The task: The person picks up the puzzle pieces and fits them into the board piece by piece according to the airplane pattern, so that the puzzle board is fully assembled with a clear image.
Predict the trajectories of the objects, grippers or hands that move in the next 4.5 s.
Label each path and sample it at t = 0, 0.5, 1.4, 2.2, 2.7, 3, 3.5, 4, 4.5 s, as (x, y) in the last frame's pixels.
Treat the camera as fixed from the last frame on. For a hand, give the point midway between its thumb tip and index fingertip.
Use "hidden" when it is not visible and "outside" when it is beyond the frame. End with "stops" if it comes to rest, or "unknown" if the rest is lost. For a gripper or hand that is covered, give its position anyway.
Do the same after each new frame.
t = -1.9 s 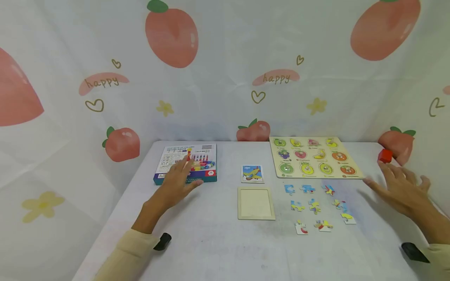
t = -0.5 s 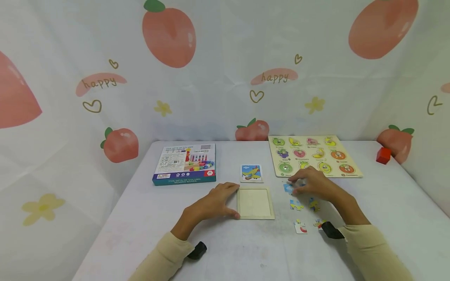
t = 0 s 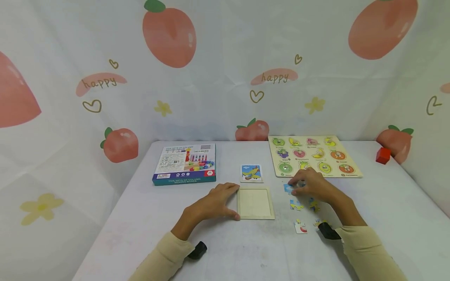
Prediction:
blue sky corner puzzle piece: (288, 188) (288, 188) (270, 192) (246, 194) stops
right hand: (288, 190) (288, 191) (271, 195) (247, 197) (244, 196) (244, 196) (245, 195) (253, 192) (276, 191)

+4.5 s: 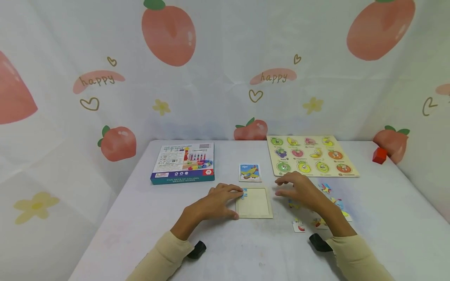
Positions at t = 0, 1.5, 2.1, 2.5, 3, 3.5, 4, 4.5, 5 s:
blue sky edge puzzle piece: hidden (304, 187) (300, 187) (290, 187) (275, 190) (261, 192) (252, 192) stops
right hand: (275, 190) (305, 189) (302, 189) (292, 189) (277, 193) (263, 194) (255, 194) stops

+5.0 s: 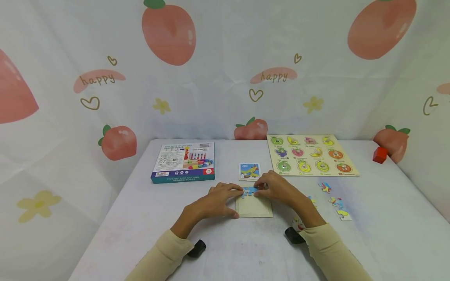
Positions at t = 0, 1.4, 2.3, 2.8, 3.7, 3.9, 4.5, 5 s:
right hand: (253, 193) (251, 194) (251, 194) (270, 187) (320, 188) (324, 188) stops

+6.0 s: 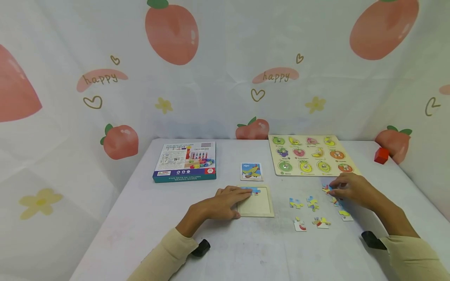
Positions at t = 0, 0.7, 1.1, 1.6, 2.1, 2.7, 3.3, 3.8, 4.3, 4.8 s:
airplane tail corner puzzle piece: (328, 189) (318, 187) (300, 183) (279, 182) (265, 188) (262, 191) stops
right hand: (328, 193) (319, 190) (302, 185) (280, 184) (267, 189) (264, 193) (263, 193) (261, 193) stops

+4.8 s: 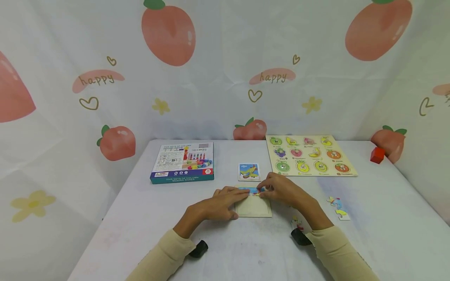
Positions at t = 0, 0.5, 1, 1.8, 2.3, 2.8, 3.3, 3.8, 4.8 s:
blue and yellow puzzle piece: hidden hidden hidden hidden (293, 203) (293, 203) (292, 204) (291, 204) (260, 201)
right hand: (257, 195) (259, 195) (259, 193) (281, 200) (292, 209) (293, 209) (292, 210) (292, 209) (263, 202)

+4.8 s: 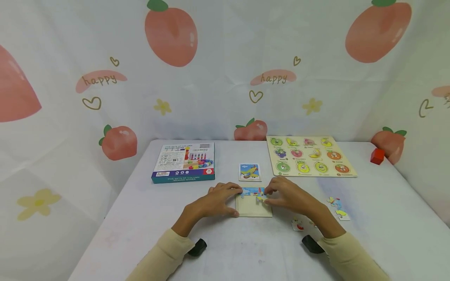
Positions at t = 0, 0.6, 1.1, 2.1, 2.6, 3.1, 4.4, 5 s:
blue and yellow puzzle piece: (261, 201) (248, 200) (244, 200) stops
right hand: (264, 201) (250, 201) (245, 203) (244, 203) (244, 202) (244, 202) (244, 201) (258, 198)

